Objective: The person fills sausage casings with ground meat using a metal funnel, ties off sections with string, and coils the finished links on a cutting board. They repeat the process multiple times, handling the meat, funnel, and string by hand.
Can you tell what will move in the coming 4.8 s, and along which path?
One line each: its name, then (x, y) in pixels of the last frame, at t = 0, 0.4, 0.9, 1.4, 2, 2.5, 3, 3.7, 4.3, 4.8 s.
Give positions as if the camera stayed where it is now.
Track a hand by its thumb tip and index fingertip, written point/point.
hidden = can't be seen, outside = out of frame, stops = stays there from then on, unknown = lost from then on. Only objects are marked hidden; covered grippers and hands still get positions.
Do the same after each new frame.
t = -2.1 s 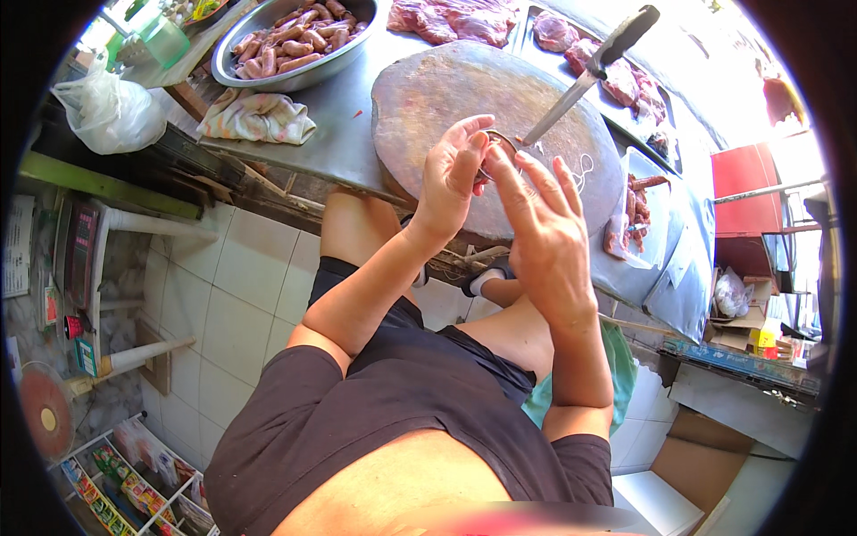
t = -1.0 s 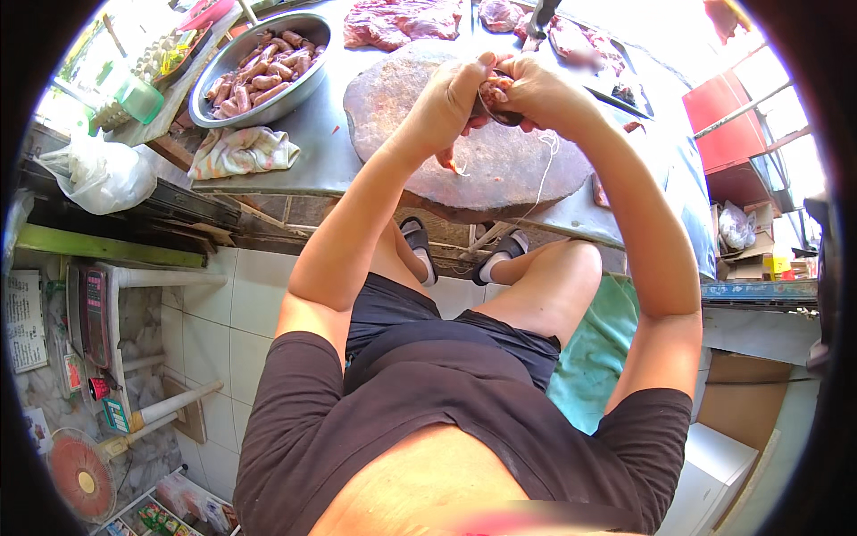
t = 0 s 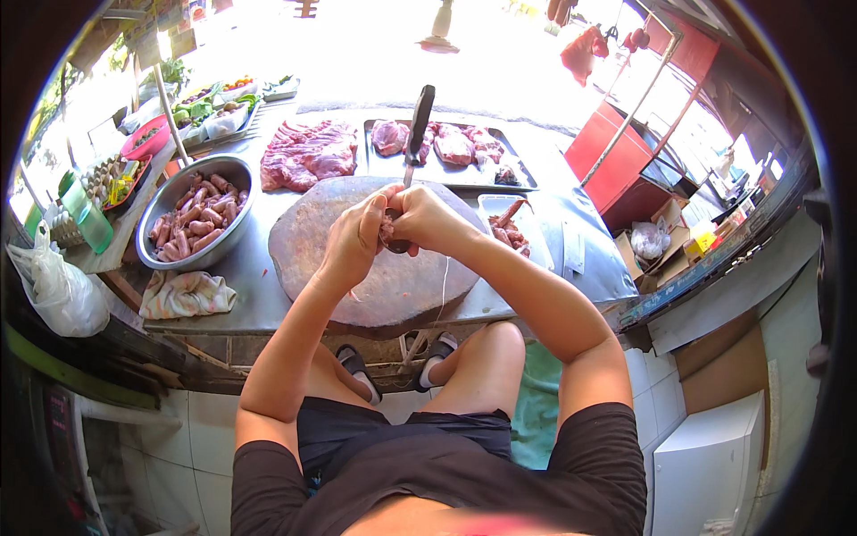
small metal funnel: (395, 232) (391, 237) (392, 222) (401, 223) (373, 281) (327, 272) (346, 285) (359, 289) (380, 273) (371, 269)
sausage in casing: (354, 291) (353, 288) (351, 280) (351, 282) hidden hidden (332, 255) (330, 260) (335, 264) (332, 269)
handful of ground meat: hidden hidden hidden hidden hidden hidden hidden (521, 263) (434, 239) (370, 270)
left hand: (378, 197)/(395, 191) (373, 195)/(397, 194) (379, 188)/(407, 188) (380, 188)/(393, 210) (356, 265)/(365, 239) (302, 255)/(344, 253) (316, 267)/(355, 264) (328, 272)/(363, 271) (356, 253)/(380, 257) (344, 250)/(372, 251)
right hand: (375, 230)/(381, 233) (383, 226)/(382, 235) (386, 225)/(384, 232) (378, 218)/(382, 218) (519, 248)/(521, 248) (507, 275)/(510, 270) (498, 269)/(502, 271) (520, 254)/(520, 250) (440, 245)/(428, 226) (390, 270)/(370, 265)

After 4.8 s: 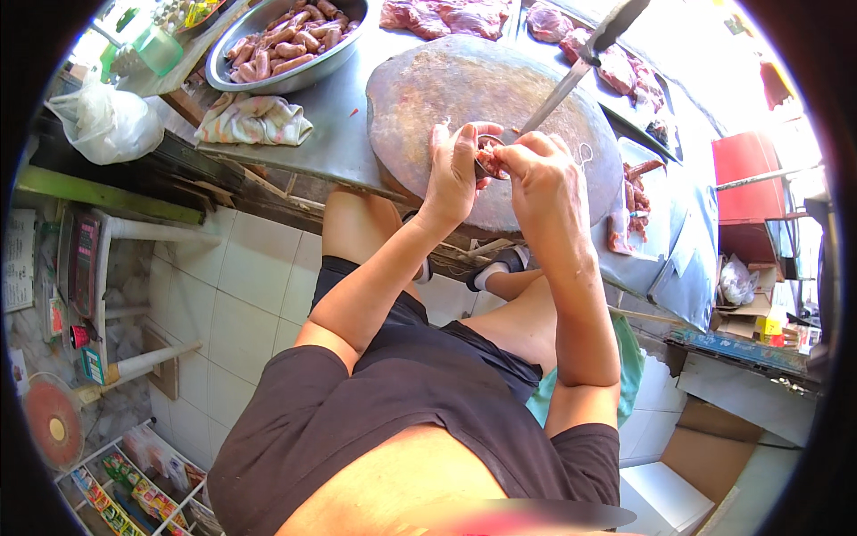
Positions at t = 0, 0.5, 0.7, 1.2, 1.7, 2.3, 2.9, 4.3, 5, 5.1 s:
small metal funnel: (489, 155) (495, 161) (493, 172) (494, 168) (496, 176) (487, 167) (501, 193) (478, 113) (465, 104) (462, 106)
sausage in casing: (441, 137) (437, 138) (434, 140) (432, 141) (430, 147) (432, 150) (435, 154) (461, 165) (464, 152) (468, 159)
handful of ground meat: (490, 158) (487, 163) (488, 165) (490, 168) (486, 169) (480, 169) (492, 199) (466, 116) (455, 105) (454, 105)
left hand: (465, 120)/(498, 135) (478, 129)/(499, 143) (491, 143)/(496, 144) (478, 133)/(502, 145) (494, 153)/(498, 154) (464, 125)/(499, 148) (481, 154)/(511, 140) (456, 52)/(504, 54) (438, 53)/(488, 47) (440, 52)/(491, 52)
right hand: (514, 169)/(493, 152) (516, 198)/(502, 155) (517, 209)/(496, 175) (532, 166)/(524, 162) (517, 207)/(497, 180) (524, 177)/(512, 150) (502, 201)/(502, 190) (462, 98)/(463, 102) (445, 82)/(445, 61) (460, 100)/(454, 82)

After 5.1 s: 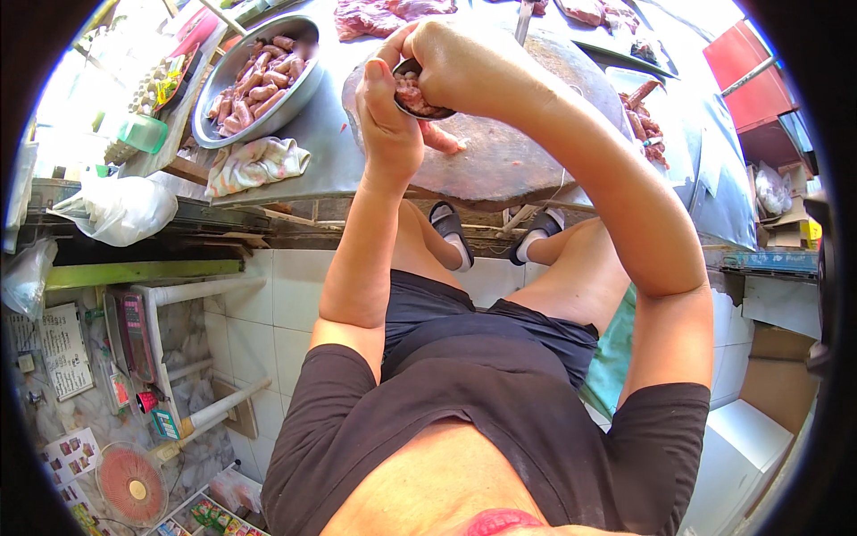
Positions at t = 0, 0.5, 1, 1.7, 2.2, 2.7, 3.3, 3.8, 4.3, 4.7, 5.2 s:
small metal funnel: (419, 90) (433, 98) (353, 135) (376, 155) (421, 176) (431, 172) (521, 151) (522, 150) (531, 162) (536, 175) (670, 132)
sausage in casing: (439, 138) (442, 145) (413, 158) (436, 176) (457, 208) (469, 185) (481, 159) (479, 156) (484, 160) (471, 155) (415, 150)
handful of ground meat: (411, 92) (428, 110) (357, 147) (376, 166) (406, 185) (419, 178) hidden hidden hidden hidden hidden
left hand: (364, 51)/(425, 29) (366, 64)/(426, 26) (288, 133)/(367, 89) (314, 140)/(385, 118) (357, 155)/(420, 121) (385, 151)/(429, 122) (482, 170)/(484, 142) (476, 164)/(475, 153) (482, 173)/(479, 155) (488, 159)/(482, 157) (371, 104)/(399, 99)
right hand: (417, 85)/(408, 70) (415, 97)/(421, 91) (441, 150)/(420, 124) (507, 178)/(491, 154) (420, 184)/(435, 174) (417, 176)/(429, 161) (517, 139)/(524, 143) (527, 157)/(510, 133) (531, 160)/(530, 158) (550, 175)/(542, 159) (666, 138)/(668, 128)

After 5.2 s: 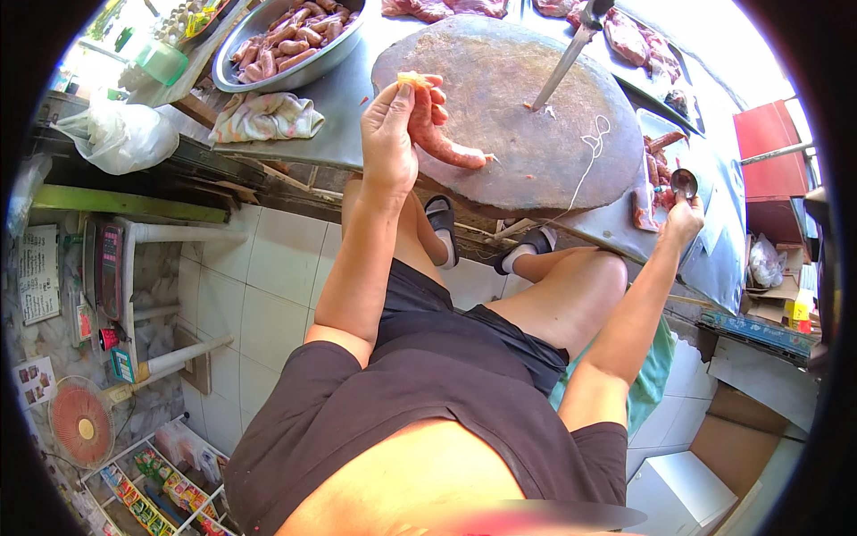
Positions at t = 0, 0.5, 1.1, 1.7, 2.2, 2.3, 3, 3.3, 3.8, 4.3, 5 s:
sausage in casing: (435, 139) (437, 151) (433, 170) (460, 133) (458, 126) (458, 126) (458, 126) (458, 126) (458, 126) (458, 126) (467, 117)
white string: (593, 143) (593, 143) (593, 143) (599, 151) (592, 162) (600, 161) (644, 214) (605, 244) (617, 236) (630, 226) (655, 218)
left hand: (406, 83)/(435, 85) (386, 88)/(414, 104) (359, 82)/(376, 113) (401, 81)/(420, 90) (553, 178)/(558, 125) (571, 196)/(578, 163) (515, 137)/(523, 147) (540, 187)/(535, 190) (546, 190)/(556, 182) (553, 206)/(554, 202) (446, 126)/(429, 115)
right hand: (677, 189)/(682, 180) (507, 185)/(518, 144) (464, 193)/(481, 192) (597, 147)/(602, 148) (597, 160)/(588, 154) (601, 162)/(591, 158) (584, 210)/(583, 206) (563, 207)/(579, 153) (537, 201)/(529, 189) (627, 213)/(617, 205) (594, 212)/(602, 187)

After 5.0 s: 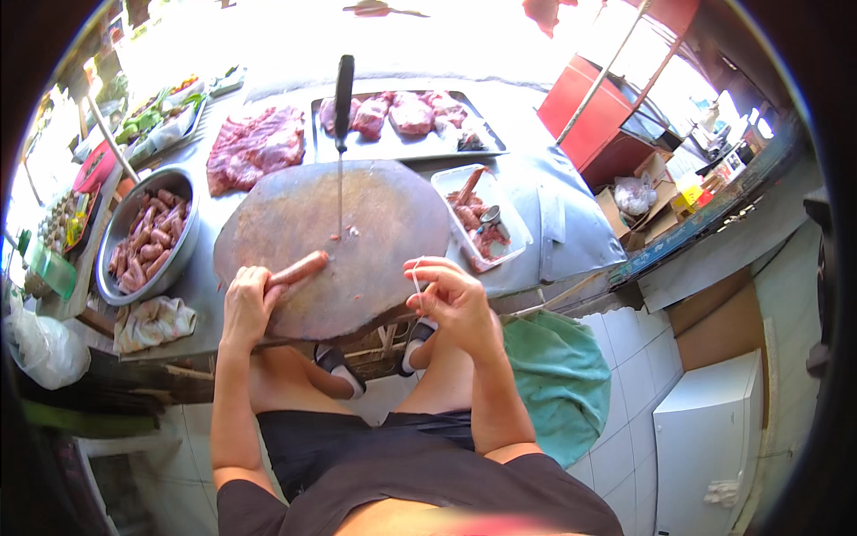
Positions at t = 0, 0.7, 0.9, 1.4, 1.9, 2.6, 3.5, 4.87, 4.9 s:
sausage in casing: (295, 271) (352, 295) (357, 308) (351, 307) (365, 276) (363, 276) (357, 276) (370, 273) (368, 275)
white string: (418, 285) (397, 288) (366, 304) (363, 303) (366, 280) (363, 279) (355, 285) (382, 275) (382, 278)
left hand: (282, 286)/(267, 283) (324, 309)/(333, 327) (347, 311)/(352, 329) (362, 303)/(367, 317) (365, 270)/(374, 281) (360, 266)/(364, 284) (345, 265)/(354, 272) (350, 280)/(344, 286) (350, 282)/(344, 289)
right hand: (414, 295)/(409, 273) (399, 313)/(381, 264) (383, 324)/(360, 287) (380, 305)/(364, 284) (378, 288)/(365, 259) (372, 289)/(360, 257) (370, 286)/(359, 261) (466, 231)/(453, 245) (468, 228)/(457, 246)

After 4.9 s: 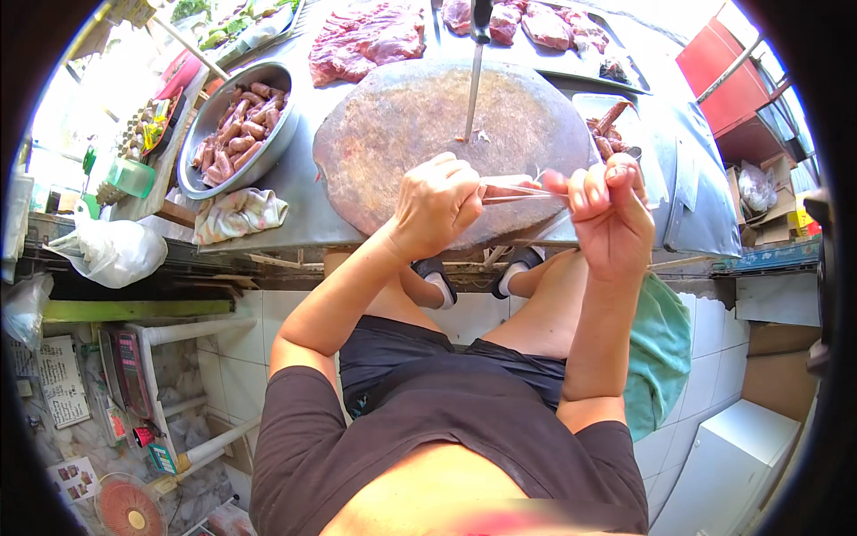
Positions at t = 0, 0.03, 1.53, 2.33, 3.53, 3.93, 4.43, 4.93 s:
sausage in casing: (498, 186) (495, 188) (481, 128) (446, 138) (459, 181) (441, 170) stops
white string: (522, 196) (522, 199) (477, 132) (479, 148) (494, 173) (553, 206) (515, 183) (491, 159)
left hand: (474, 190)/(465, 196) (474, 192)/(465, 199) (472, 132)/(470, 139) (465, 122)/(467, 131) (465, 181)/(474, 170) (416, 174)/(405, 153) (487, 194)/(497, 205) (371, 167)/(385, 175)
right hand: (626, 171)/(609, 182) (628, 168)/(613, 185) (491, 144)/(487, 125) (487, 137)/(477, 121) (499, 167)/(493, 161) (556, 161)/(545, 159) (541, 169)/(526, 175) (600, 171)/(588, 169)

